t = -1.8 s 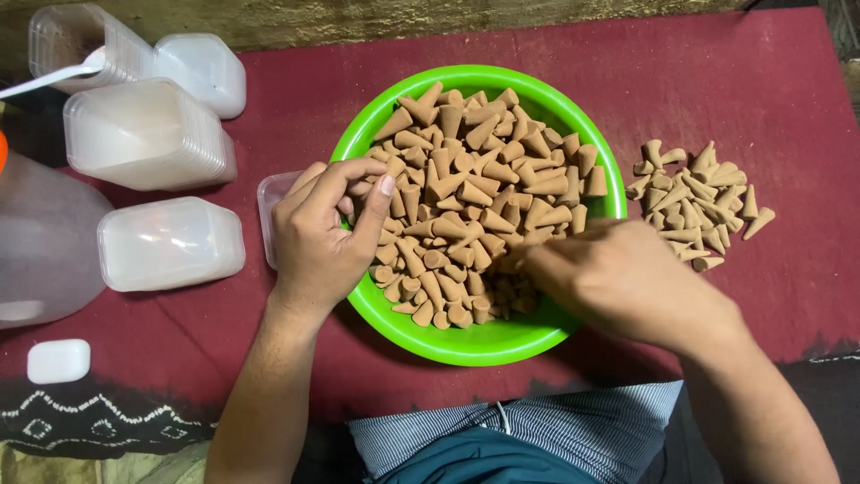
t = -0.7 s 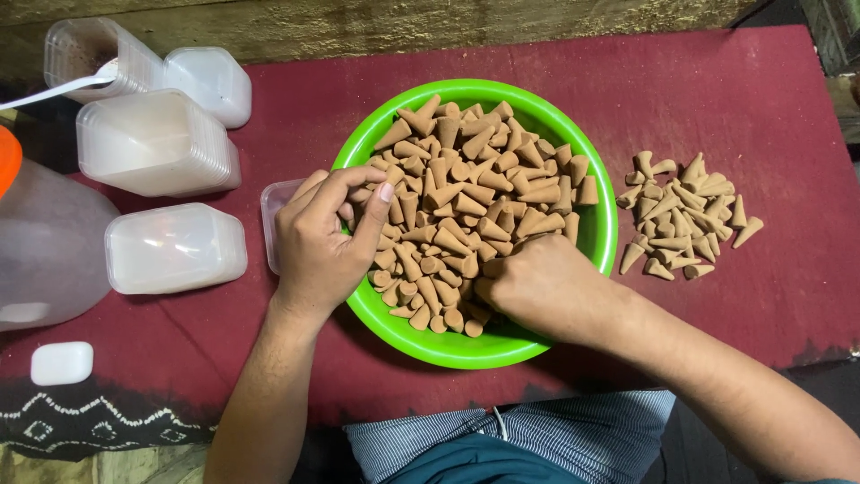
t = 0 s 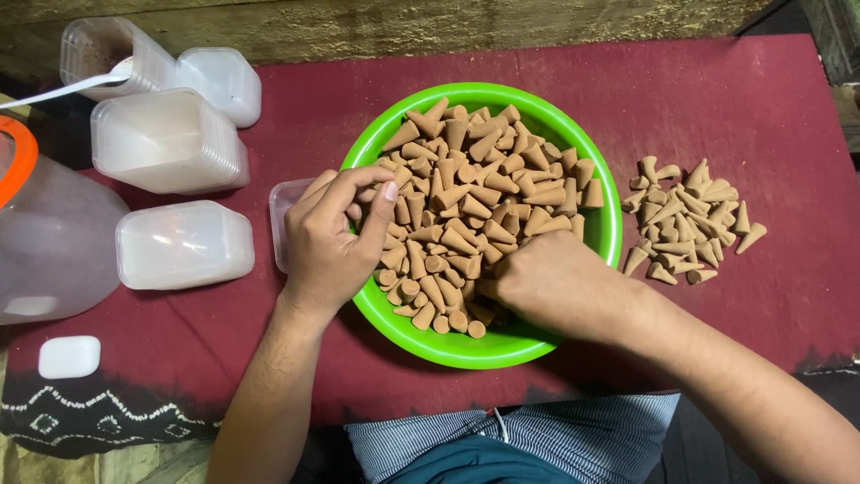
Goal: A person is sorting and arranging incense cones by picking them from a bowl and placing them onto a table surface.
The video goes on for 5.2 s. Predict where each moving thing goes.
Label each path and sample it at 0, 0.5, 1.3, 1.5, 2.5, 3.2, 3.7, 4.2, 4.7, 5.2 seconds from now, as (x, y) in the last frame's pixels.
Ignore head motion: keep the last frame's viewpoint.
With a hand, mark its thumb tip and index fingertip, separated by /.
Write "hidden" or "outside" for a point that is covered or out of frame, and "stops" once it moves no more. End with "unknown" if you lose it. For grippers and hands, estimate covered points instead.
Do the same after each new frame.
left hand: (392, 184)/(392, 179) (384, 182)/(384, 172) (394, 179)/(387, 169) (394, 176)/(388, 166) (376, 176)/(381, 169) (343, 174)/(345, 157) (298, 178)/(280, 136) (313, 177)/(304, 140) (307, 180)/(297, 139) (323, 176)/(300, 137)
right hand: (514, 287)/(529, 299) (552, 309)/(539, 286) (718, 211)/(735, 183) (679, 215)/(694, 182) (481, 289)/(469, 238) (445, 304)/(418, 205) (365, 269)/(366, 232) (484, 290)/(467, 262) (397, 262)/(381, 232) (375, 239)/(387, 229)

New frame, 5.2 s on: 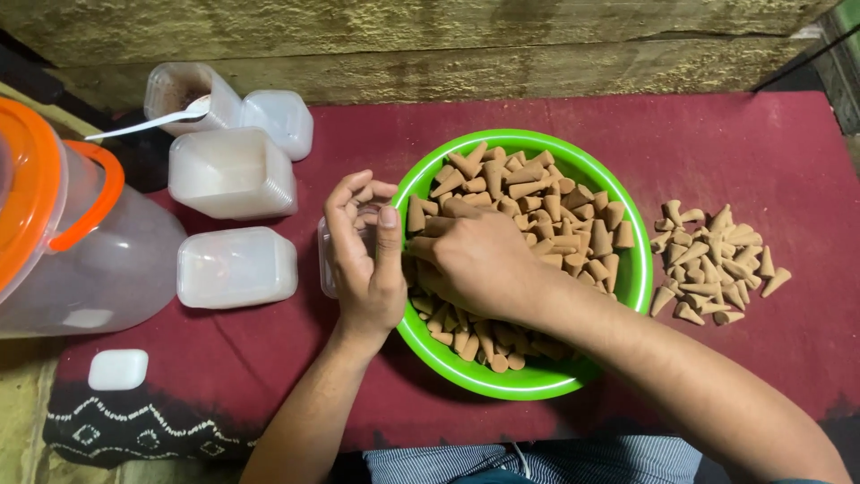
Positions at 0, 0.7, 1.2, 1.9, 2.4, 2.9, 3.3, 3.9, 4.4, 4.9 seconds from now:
left hand: (386, 209)/(364, 172) (417, 212)/(404, 190) (407, 207)/(387, 181) (402, 207)/(387, 181) (406, 209)/(404, 191) (410, 209)/(405, 190) (411, 209)/(413, 191) (425, 209)/(422, 197) stops
right hand: (417, 267)/(429, 258) (720, 270)/(733, 256) (555, 307)/(588, 216) (427, 318)/(430, 242) (537, 332)/(583, 235) (453, 325)/(459, 245) (471, 336)/(438, 288) (564, 270)/(561, 236) (483, 335)/(484, 272) (490, 250)/(500, 163)

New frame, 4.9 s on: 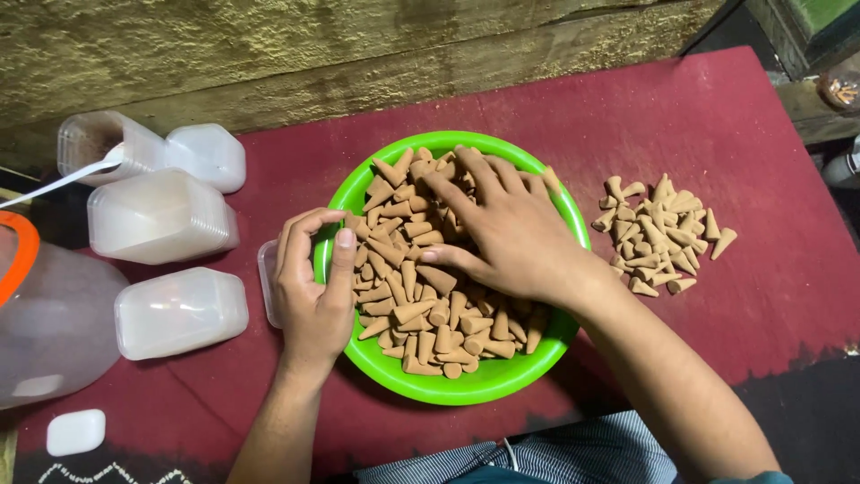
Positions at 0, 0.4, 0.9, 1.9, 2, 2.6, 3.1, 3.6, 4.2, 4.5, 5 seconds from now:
green plastic bowl of incense cones: (451, 268) (451, 268) (451, 268) (455, 210) (450, 197) (429, 177) stops
pale tan incense cone: (613, 278) (613, 278) (613, 278) (613, 278) (613, 278) (613, 278) (613, 278) (619, 278) (638, 238) (690, 160) (658, 152)
pale tan incense cone: (681, 285) (681, 285) (681, 285) (681, 285) (681, 285) (681, 285) (681, 285) (681, 283) (702, 281) (749, 181) (677, 154)
left hand: (342, 233)/(342, 220) (345, 229)/(345, 215) (345, 231)/(345, 219) (317, 225)/(302, 184) (319, 225)/(298, 177) (324, 212)/(287, 185) (627, 339)/(622, 315) (619, 287)/(613, 281) (641, 249)/(649, 242) (685, 167)/(694, 160) (669, 149)/(683, 145)
right hand: (420, 258)/(420, 168) (404, 245)/(403, 206) (452, 370)/(427, 306) (555, 256)/(577, 196) (551, 237)/(570, 182) (573, 245)/(573, 197) (745, 286)/(744, 270) (699, 287)/(701, 277) (730, 285)/(721, 281) (766, 186)/(768, 175) (692, 160)/(702, 127)

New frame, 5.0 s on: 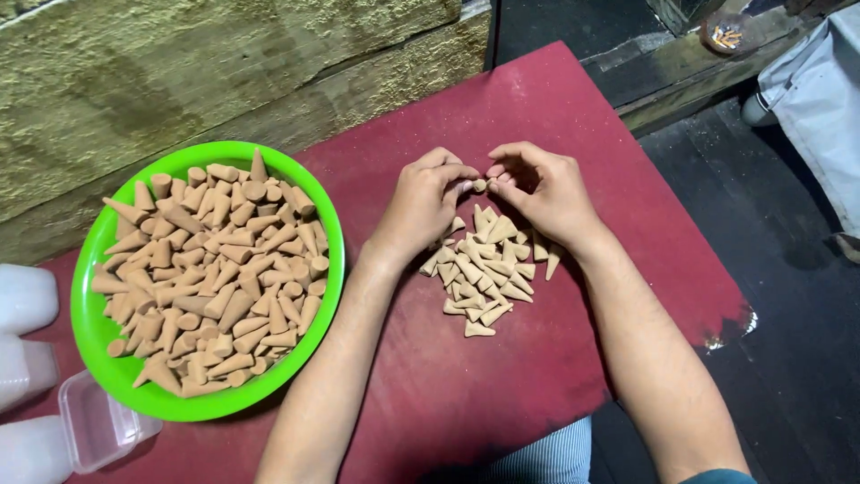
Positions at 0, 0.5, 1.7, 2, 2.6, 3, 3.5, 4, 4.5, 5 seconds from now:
pale tan incense cone: hidden (477, 220) (477, 201) (443, 166) (452, 173) stops
pale tan incense cone: hidden (488, 216) (495, 197) (515, 160) (499, 176) stops
pale tan incense cone: hidden hidden hidden hidden hidden hidden hidden (507, 208) (487, 202) (487, 202)
left hand: (469, 183)/(480, 176) (471, 185)/(475, 140) (470, 186)/(472, 190) (440, 155)/(439, 160) (456, 181)/(457, 160) (445, 185)/(454, 148) (453, 237)/(440, 192) (451, 194)/(447, 164) (473, 199)/(472, 185) (464, 202)/(459, 176)
right hand: (495, 188)/(487, 157) (485, 186)/(482, 169) (506, 206)/(492, 189) (520, 165)/(508, 144) (510, 182)/(503, 140) (509, 182)/(503, 140) (502, 240)/(499, 231) (499, 225)/(493, 199) (497, 183)/(500, 176) (494, 189)/(493, 184)

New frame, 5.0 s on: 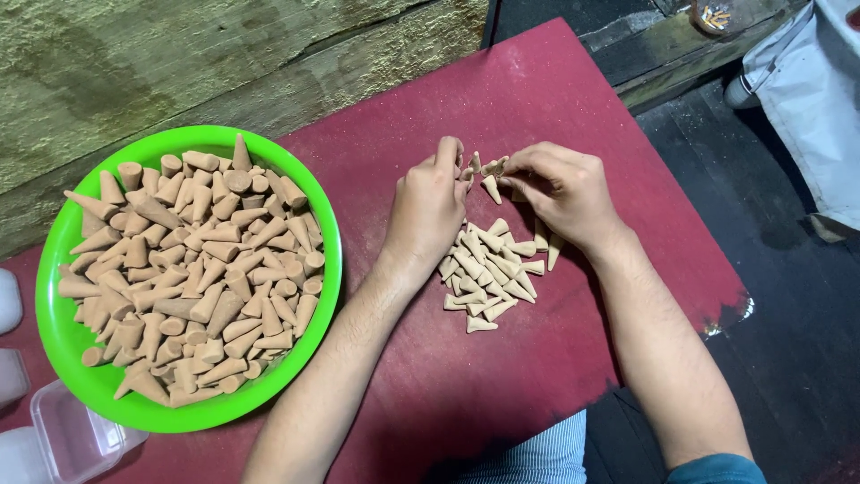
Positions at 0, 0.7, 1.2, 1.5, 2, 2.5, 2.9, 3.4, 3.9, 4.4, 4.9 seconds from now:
pale tan incense cone: (492, 190) (490, 180) (488, 168) (455, 167) (453, 174) stops
pale tan incense cone: (519, 195) (524, 192) (529, 176) (492, 178) (481, 178) stops
pale tan incense cone: hidden hidden hidden hidden hidden hidden (501, 228) (519, 170) stops
pale tan incense cone: hidden hidden hidden hidden hidden hidden (457, 218) (464, 221) (446, 161) (439, 165) (437, 165)
left hand: (465, 189)/(462, 163) (489, 188)/(496, 199) (490, 172)/(496, 161) (456, 165)/(458, 159) (450, 175)/(453, 169) (448, 191)/(436, 186) (453, 234)/(446, 225) (456, 229)/(452, 221) (439, 176)/(443, 160) (438, 172)/(443, 157) (432, 177)/(434, 142)
right hand: (499, 176)/(500, 171) (525, 205)/(523, 187) (525, 186)/(526, 168) (503, 186)/(494, 181) (493, 182)/(487, 176) (498, 235)/(491, 220) (498, 239)/(495, 226) (516, 176)/(511, 161) (528, 170)/(522, 149) (529, 174)/(521, 140) (482, 236)/(472, 227)

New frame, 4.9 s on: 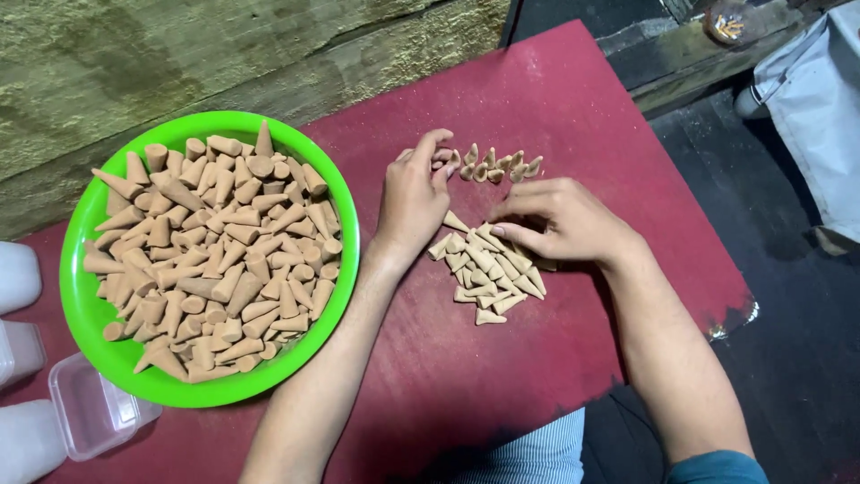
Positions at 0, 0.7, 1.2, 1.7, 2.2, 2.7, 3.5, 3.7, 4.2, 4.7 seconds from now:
pale tan incense cone: (456, 222) hidden hidden (453, 172) (452, 173) (450, 174) (450, 174) (450, 174) (450, 174) hidden
pale tan incense cone: hidden hidden hidden hidden (538, 183) (540, 179) (524, 197) (522, 199) (531, 196) hidden
pale tan incense cone: hidden hidden hidden hidden hidden (500, 228) (471, 189) (469, 186) (480, 180) (491, 180)
left hand: (447, 171)/(451, 136) (449, 230)/(461, 228) (454, 230)/(447, 187) (455, 183)/(449, 172) (473, 220)/(485, 198) (483, 240)/(485, 235) (472, 198)/(470, 188) (468, 197)/(465, 182) (506, 233)/(501, 229) (486, 198)/(492, 184)
right hand: (496, 230)/(486, 220) (518, 186)/(517, 175) (516, 184)/(510, 175) (500, 234)/(483, 213) (533, 193)/(542, 168) (554, 182)/(549, 171) (524, 216)/(526, 202) (524, 221)/(538, 209) (533, 215)/(546, 201) (527, 206)/(521, 188)

